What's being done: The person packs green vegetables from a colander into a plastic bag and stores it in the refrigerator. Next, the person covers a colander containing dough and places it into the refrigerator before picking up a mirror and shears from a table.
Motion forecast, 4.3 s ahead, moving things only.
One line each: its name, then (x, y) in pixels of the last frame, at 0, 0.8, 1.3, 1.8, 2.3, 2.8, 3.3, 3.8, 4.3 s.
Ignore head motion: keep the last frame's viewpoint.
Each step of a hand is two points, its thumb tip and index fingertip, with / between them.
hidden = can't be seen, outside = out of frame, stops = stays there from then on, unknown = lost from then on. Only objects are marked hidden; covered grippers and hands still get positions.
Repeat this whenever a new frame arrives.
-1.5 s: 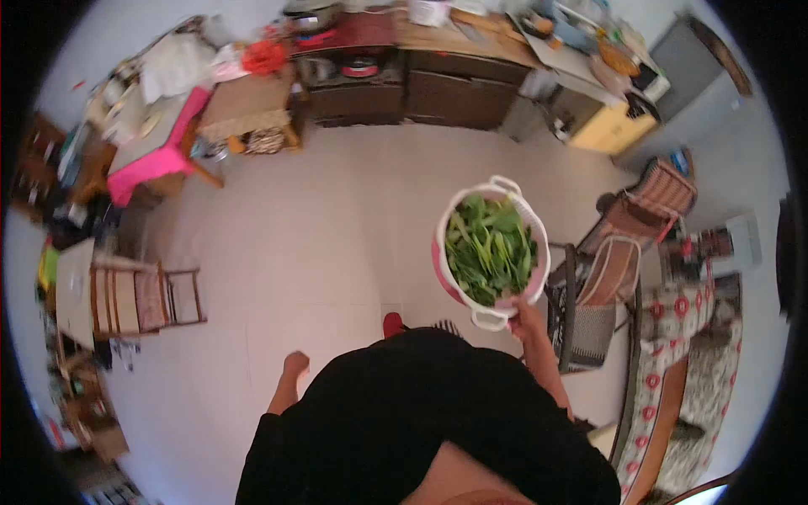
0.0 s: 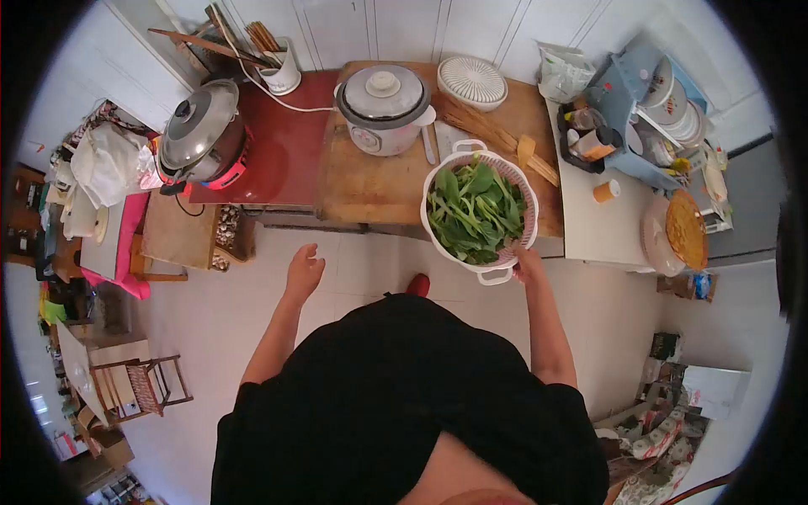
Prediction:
white colander of greens with pink basin: (478, 211) (496, 169) (497, 167) (497, 167) (497, 167) (497, 167) (498, 174) (510, 196) (538, 333)
white rice cooker: (383, 109) (385, 109) (389, 117) (362, 76) (363, 67) stops
left hand: (321, 262)/(314, 246) (334, 100)/(336, 98) (339, 90)/(342, 92) (324, 55)/(327, 57) (317, 57)/(317, 60) (357, 142)/(358, 146) (413, 193)/(409, 197) (413, 213)/(411, 217) (466, 186)/(475, 175)
right hand: (513, 247)/(511, 241) (530, 194)/(542, 192) (422, 119)/(419, 123) (392, 81)/(392, 85) (391, 86)/(391, 88) (465, 226)/(458, 233) (496, 211)/(488, 215) (503, 247)/(503, 242) (507, 385)/(504, 381)

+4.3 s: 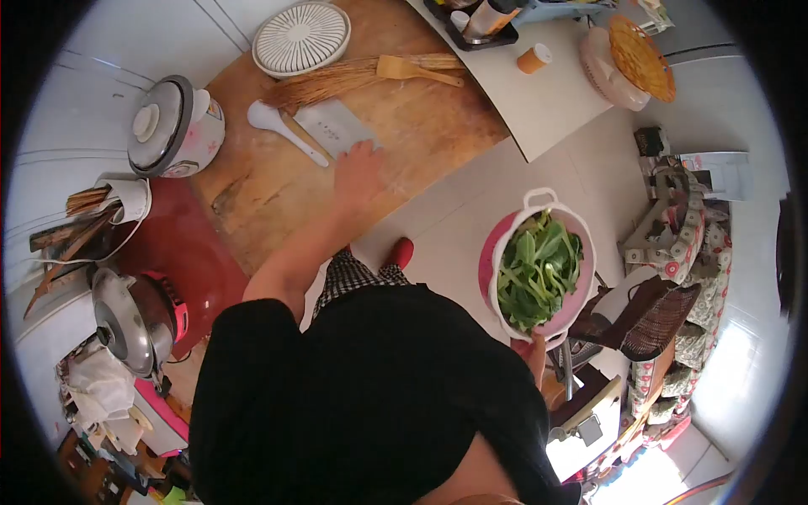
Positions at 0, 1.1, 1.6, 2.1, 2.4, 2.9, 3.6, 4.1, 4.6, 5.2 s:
white colander of greens with pink basin: (542, 271) (458, 196) (354, 169) (335, 166) (324, 145) (324, 145) hidden hidden hidden hidden
cleaver with wooden handle: (333, 128) (391, 100) (391, 100) (391, 100) (391, 100) (391, 100) hidden hidden hidden hidden
white rice paddle: (283, 130) (266, 138) (232, 160) (245, 169) (245, 169) hidden hidden hidden hidden hidden
left hand: (376, 169)/(377, 150) (339, 150)/(336, 142) (243, 223)/(242, 220) (402, 242)/(393, 247) (503, 243)/(505, 244) (616, 171)/(610, 167) (643, 147)/(640, 144) (640, 124)/(637, 122) (679, 143)/(677, 143) (678, 146)/(675, 144)
right hand: (537, 329)/(532, 320) (488, 263)/(487, 245) (399, 216)/(400, 206) (468, 252)/(465, 253) (557, 293)/(554, 299) (618, 255)/(614, 257) (664, 230)/(662, 229) (673, 226)/(669, 228) (678, 232)/(675, 232) (683, 209)/(683, 209)

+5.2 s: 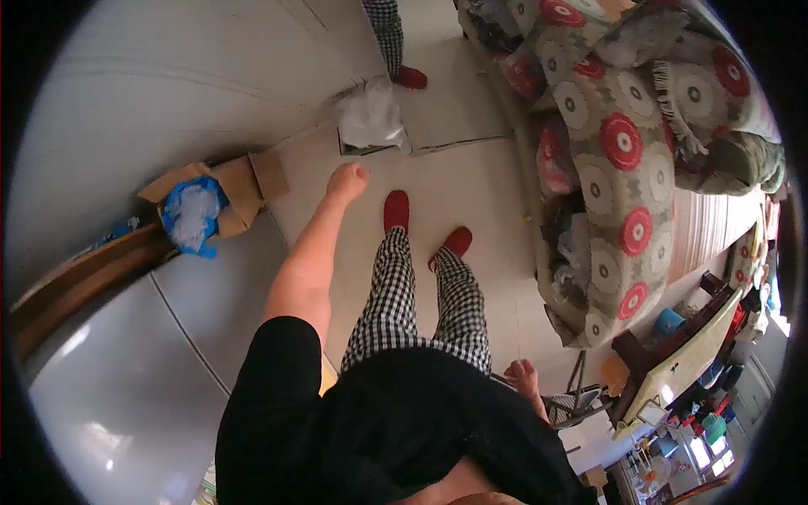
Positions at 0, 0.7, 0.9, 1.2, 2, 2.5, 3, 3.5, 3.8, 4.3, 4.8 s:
clear plastic bag: hidden hidden hidden hidden hidden hidden (668, 31) (348, 235) (447, 263) (426, 442) outside
bunch of plastic bags with red string: (369, 116) (367, 113) (352, 109) (297, 146) (434, 233) (737, 240) (572, 221) (748, 111) (640, 101) (651, 105) hidden
left hand: (366, 174)/(362, 173) (361, 111)/(358, 110) (325, 107)/(333, 105) (282, 152)/(291, 146) (456, 331)/(460, 310) unknown
right hand: (517, 362)/(513, 367) (516, 331)/(513, 336) (513, 307)/(512, 312) (458, 245)/(460, 238) (497, 188)/(415, 167) (678, 221)/(681, 187) (634, 194)/(622, 189) unknown

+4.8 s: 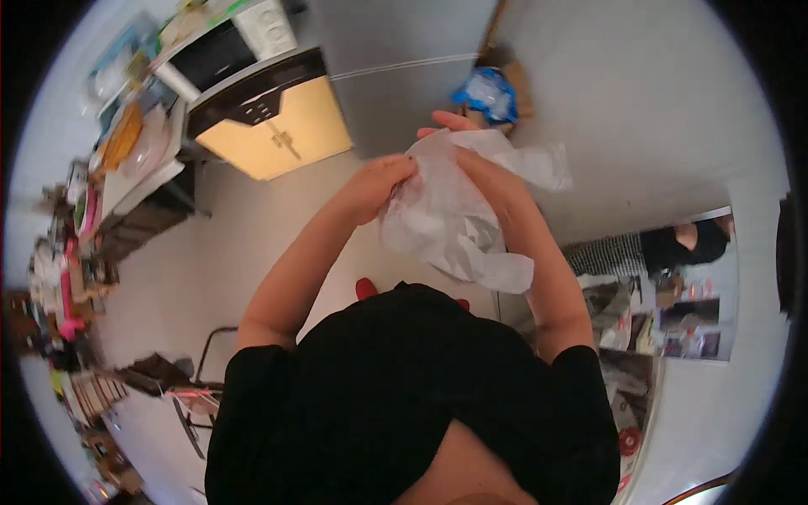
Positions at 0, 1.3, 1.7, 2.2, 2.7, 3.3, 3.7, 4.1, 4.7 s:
clear plastic bag: (457, 208) (109, 231) (89, 256) (80, 257) (67, 280) (58, 302) (51, 286) (52, 265) (53, 262)
left hand: (410, 162)/(421, 173) (96, 261)/(100, 264) (79, 276)/(81, 279) (71, 268)/(72, 271) (63, 283)/(64, 285) (57, 300)/(57, 306) (53, 283)/(52, 288) (54, 266)/(52, 271) (53, 262)/(54, 262)
right hand: (454, 142)/(434, 123) (92, 244)/(98, 246) (77, 260)/(80, 260) (71, 254)/(72, 257) (58, 276)/(62, 276) (59, 303)/(58, 296) (50, 279)/(53, 279) (52, 265)/(54, 264) (52, 260)/(54, 259)

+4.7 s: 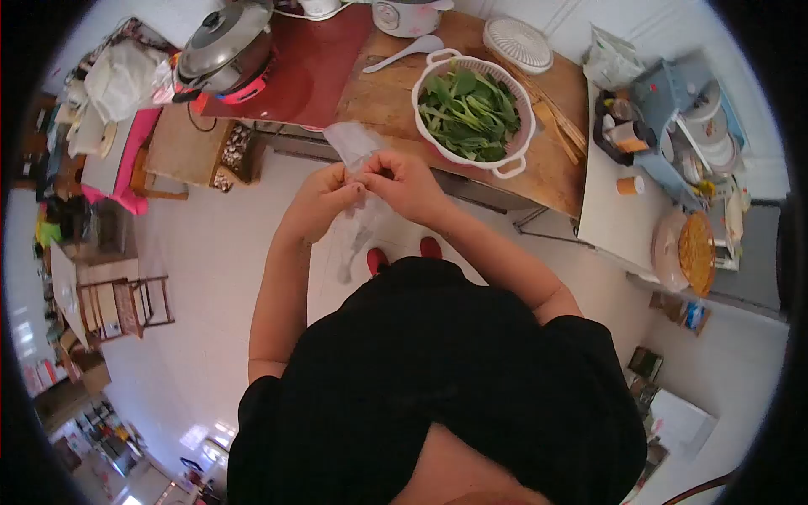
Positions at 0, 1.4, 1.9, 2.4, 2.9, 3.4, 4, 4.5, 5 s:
clear plastic bag: (359, 189) (573, 156) (590, 168) (581, 158) (566, 159) (558, 134) (555, 137) (561, 141) (570, 151)
handful of leafy greens: hidden hidden hidden hidden (458, 109) (471, 93) (451, 28) (566, 164) (553, 173)
left hand: (363, 191)/(356, 189) (504, 115)/(502, 102) (589, 141)/(584, 132) (559, 133)/(558, 94) (469, 137)/(493, 97) (461, 88)/(468, 73) (469, 35)/(471, 19) (563, 148)/(572, 138) (552, 156)/(550, 146)
right hand: (360, 179)/(366, 182) (636, 183)/(635, 177) (622, 178)/(626, 163) (613, 200)/(609, 193) (624, 167)/(616, 163) (606, 159)/(604, 149) (606, 137)/(594, 144) (605, 149)/(593, 146) (614, 172)/(610, 166)

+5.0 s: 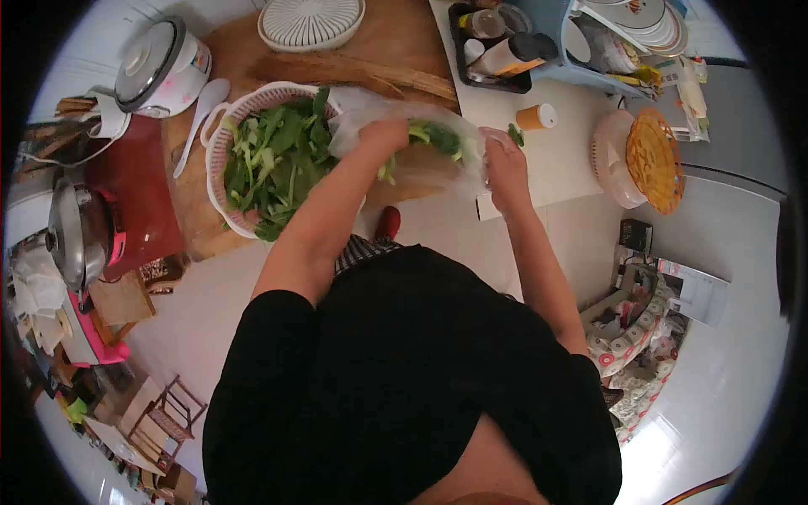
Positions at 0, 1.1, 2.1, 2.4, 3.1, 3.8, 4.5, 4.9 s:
clear plastic bag: (414, 145) (428, 160) (421, 161) (414, 160) (411, 158) (443, 159) (437, 155) (426, 152)
handful of leafy greens: hidden hidden (228, 193) (235, 164) (191, 166) (473, 171) (433, 157) (393, 161)
left hand: (404, 144)/(401, 126) (500, 146)/(502, 140) (290, 204)/(260, 145) (271, 179)/(233, 137) (213, 176)/(208, 140) (435, 178)/(456, 156) (404, 145)/(414, 137) (411, 166)/(412, 148)
right hand: (490, 144)/(484, 132) (476, 160)/(465, 167) (509, 176)/(497, 163) (497, 151)/(493, 153) (504, 150)/(497, 146) (545, 151)/(529, 130) (518, 195)/(501, 168) (541, 142)/(527, 120)

